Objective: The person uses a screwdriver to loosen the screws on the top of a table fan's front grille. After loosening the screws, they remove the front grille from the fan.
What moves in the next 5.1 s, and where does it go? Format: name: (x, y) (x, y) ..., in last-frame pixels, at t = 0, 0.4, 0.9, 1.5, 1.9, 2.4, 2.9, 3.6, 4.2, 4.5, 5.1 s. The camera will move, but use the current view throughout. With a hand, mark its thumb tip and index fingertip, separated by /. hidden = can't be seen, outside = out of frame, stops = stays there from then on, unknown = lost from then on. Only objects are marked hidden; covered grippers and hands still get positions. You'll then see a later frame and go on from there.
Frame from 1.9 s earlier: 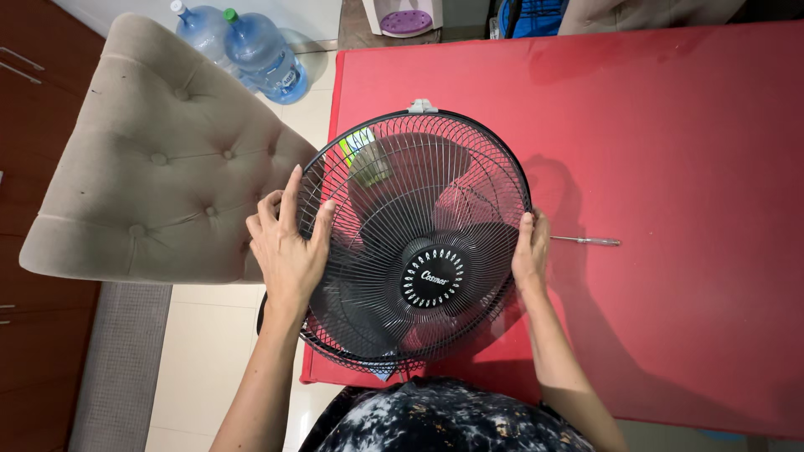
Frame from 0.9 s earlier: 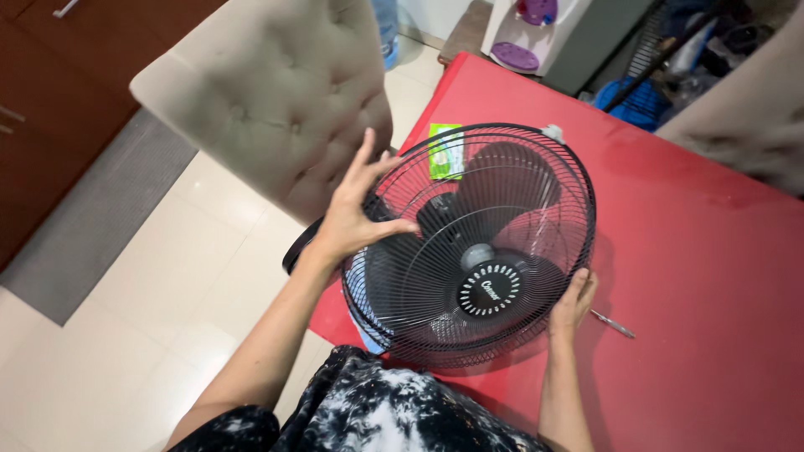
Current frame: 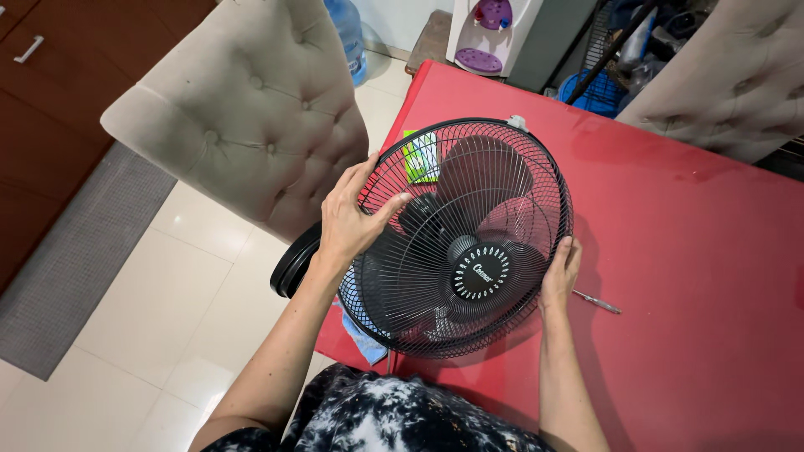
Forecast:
black table fan with wire grille: (455, 239) (457, 239) (460, 236) (460, 235) (460, 233) (456, 221) (461, 218) (465, 212) (466, 212) (461, 216) (462, 218)
left hand: (408, 197)/(375, 154) (407, 191)/(380, 150) (427, 254)/(389, 142) (428, 245)/(395, 138) (435, 229)/(394, 137) (370, 248)/(348, 205) (378, 224)/(355, 187) (388, 214)/(353, 175) (410, 214)/(366, 177) (409, 215)/(357, 169) (407, 213)/(353, 169)

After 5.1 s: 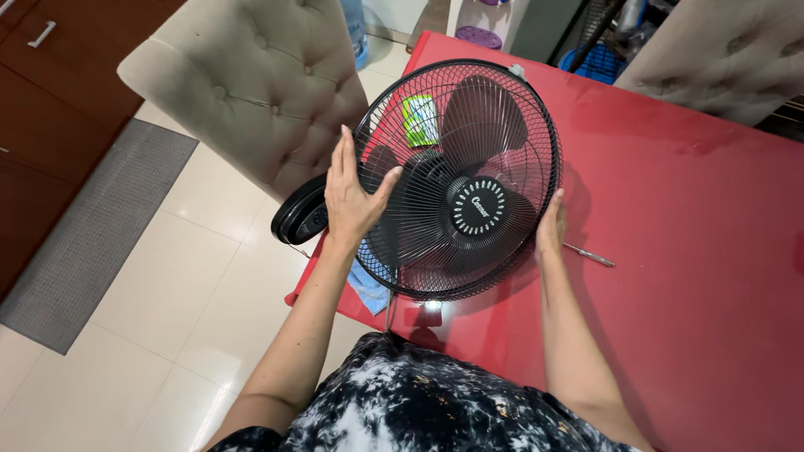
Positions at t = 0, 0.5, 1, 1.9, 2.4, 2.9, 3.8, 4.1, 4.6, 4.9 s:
black table fan with wire grille: (455, 182) (450, 197) (416, 244) (419, 237) (424, 239) (406, 243) (404, 246) (386, 248) (389, 237) (392, 234)
left hand: (398, 170)/(342, 127) (393, 191)/(339, 145) (360, 236)/(307, 178) (355, 242)/(320, 175) (380, 230)/(345, 140) (371, 213)/(355, 128) (350, 192)/(316, 153) (296, 277)/(244, 250) (331, 272)/(264, 260) (306, 259)/(248, 242)
right hand: (562, 192)/(559, 197) (566, 210)/(564, 213) (532, 280)/(526, 277) (525, 258)/(534, 255) (524, 255)/(537, 245) (506, 258)/(521, 250) (493, 233)/(479, 206) (464, 220)/(493, 181) (468, 198)/(508, 170) (467, 187)/(515, 161)

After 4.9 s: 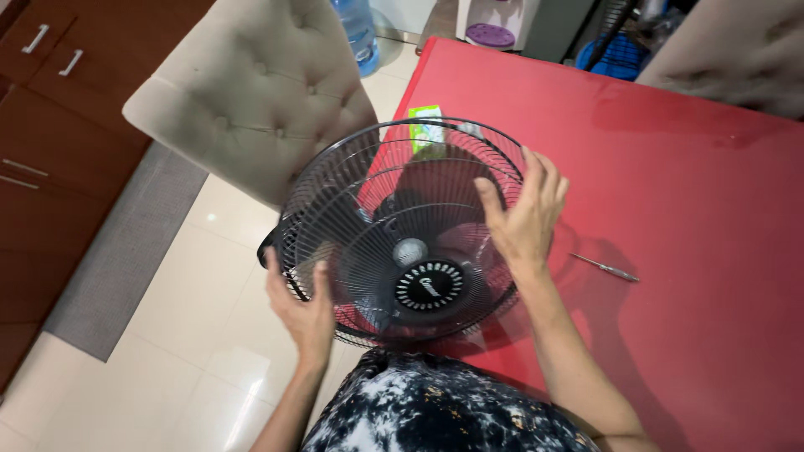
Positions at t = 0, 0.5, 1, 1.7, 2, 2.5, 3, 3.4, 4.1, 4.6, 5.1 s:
black table fan with wire grille: (404, 235) (404, 234) (409, 240) (431, 253) (435, 250) (434, 252) (439, 246) (450, 233) (434, 239) (427, 240) (424, 241)
left hand: (323, 264)/(268, 250) (307, 252)/(278, 251) (318, 250)/(287, 248) (343, 236)/(314, 207) (347, 230)/(316, 199) (339, 234)/(311, 206) (339, 158)/(347, 146) (463, 158)/(483, 148) (483, 160)/(474, 166) (498, 174)/(499, 175) (496, 178)/(491, 174)
right hand: (477, 183)/(527, 152) (451, 172)/(499, 144) (472, 178)/(515, 156) (513, 226)/(562, 219) (514, 223)/(559, 219) (503, 233)/(552, 216) (500, 236)/(552, 216) (503, 231)/(554, 211) (499, 231)/(546, 211) (489, 225)/(540, 203) (483, 229)/(532, 202)

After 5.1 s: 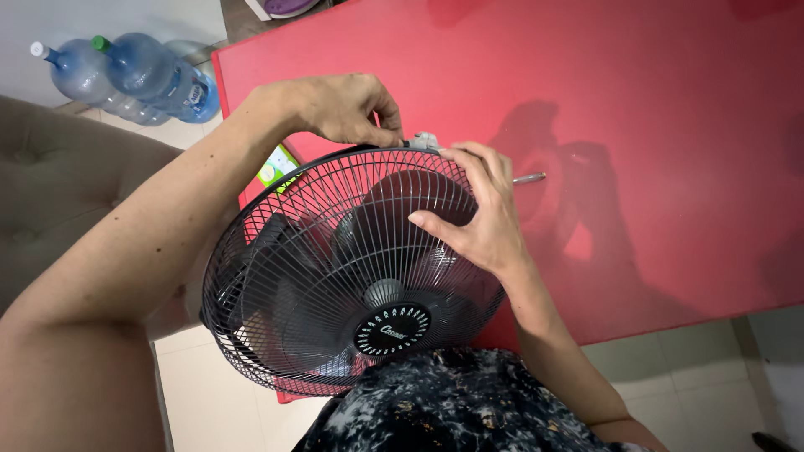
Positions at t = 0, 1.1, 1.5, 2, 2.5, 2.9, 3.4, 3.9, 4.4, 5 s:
black table fan with wire grille: (362, 271) (354, 274) (356, 275) (359, 267) (355, 256) (368, 255) (386, 232) (387, 220) (391, 205) (400, 198)
small clear-handled screwdriver: (525, 178) (525, 178) (525, 178) (525, 178) (525, 178) (525, 178) (525, 178) (525, 178) (515, 173) (518, 137)
left hand: (392, 147)/(385, 141) (389, 155)/(386, 140) (388, 155)/(379, 146) (382, 158)/(378, 147) (397, 191)/(390, 143) (402, 184)/(394, 138) (406, 181)/(402, 138) (409, 182)/(403, 136) (411, 182)/(403, 141) (410, 152)/(412, 140)
right hand: (413, 221)/(447, 154) (408, 217)/(444, 154) (413, 212)/(442, 155) (412, 215)/(440, 156) (413, 216)/(446, 156) (479, 193)/(473, 172) (464, 176)/(463, 157) (467, 172)/(466, 157) (523, 191)/(510, 173) (514, 163)/(503, 151)

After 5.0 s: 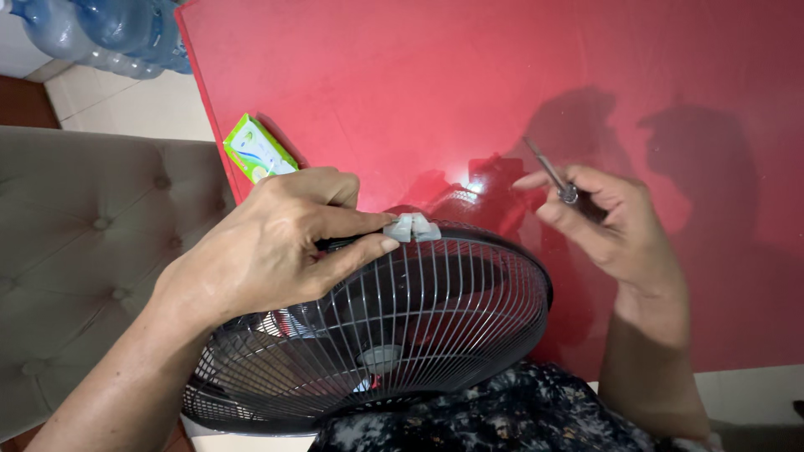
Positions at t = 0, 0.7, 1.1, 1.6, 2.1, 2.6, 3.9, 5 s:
small clear-handled screwdriver: (553, 175) (510, 216) (505, 224) (498, 221) (498, 223) (497, 223) (501, 227) (493, 227)
left hand: (386, 249)/(390, 222) (389, 245)/(392, 225) (393, 250)/(397, 223) (388, 255)/(395, 230) (391, 254)/(398, 229) (390, 252)/(395, 228) (390, 257)/(399, 237) (388, 254)/(396, 237)
right hand: (544, 212)/(530, 190) (516, 236)/(494, 209) (510, 233)/(494, 214) (504, 232)/(491, 213) (505, 233)/(492, 214) (501, 234)/(487, 214) (502, 244)/(489, 229) (495, 244)/(482, 224)

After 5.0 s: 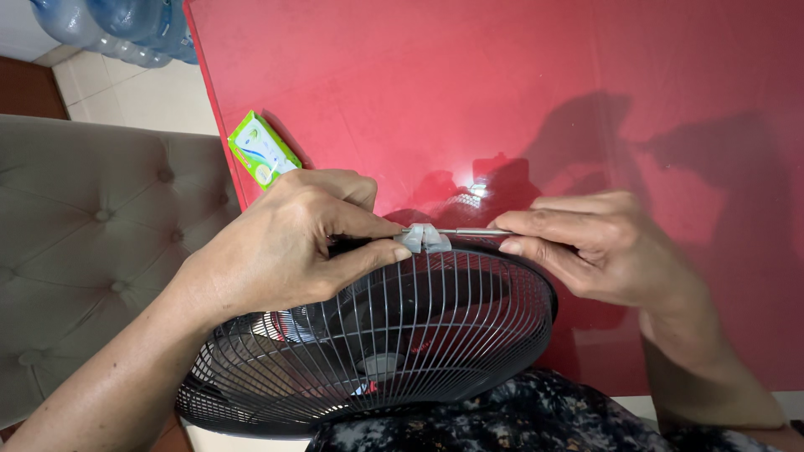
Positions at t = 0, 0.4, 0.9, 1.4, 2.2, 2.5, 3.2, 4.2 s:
black table fan with wire grille: (372, 335) (371, 337) (367, 340) (363, 343) (357, 346) (355, 347) (351, 349) (371, 340)
small clear-handled screwdriver: (505, 232) (505, 239) (506, 226) (503, 246) (498, 238) (508, 239) (494, 236) (509, 177)
left hand: (397, 257)/(406, 240) (397, 256)/(403, 240) (395, 257)/(405, 242) (399, 256)/(401, 244) (393, 251)/(401, 240) (395, 254)/(403, 239) (395, 257)/(408, 242) (391, 246)/(396, 212)
right hand: (507, 250)/(494, 229) (517, 236)/(511, 249) (515, 242)/(503, 223) (517, 241)/(511, 242) (509, 236)/(503, 253) (503, 245)/(500, 242) (498, 237)/(507, 254) (502, 185)/(516, 168)

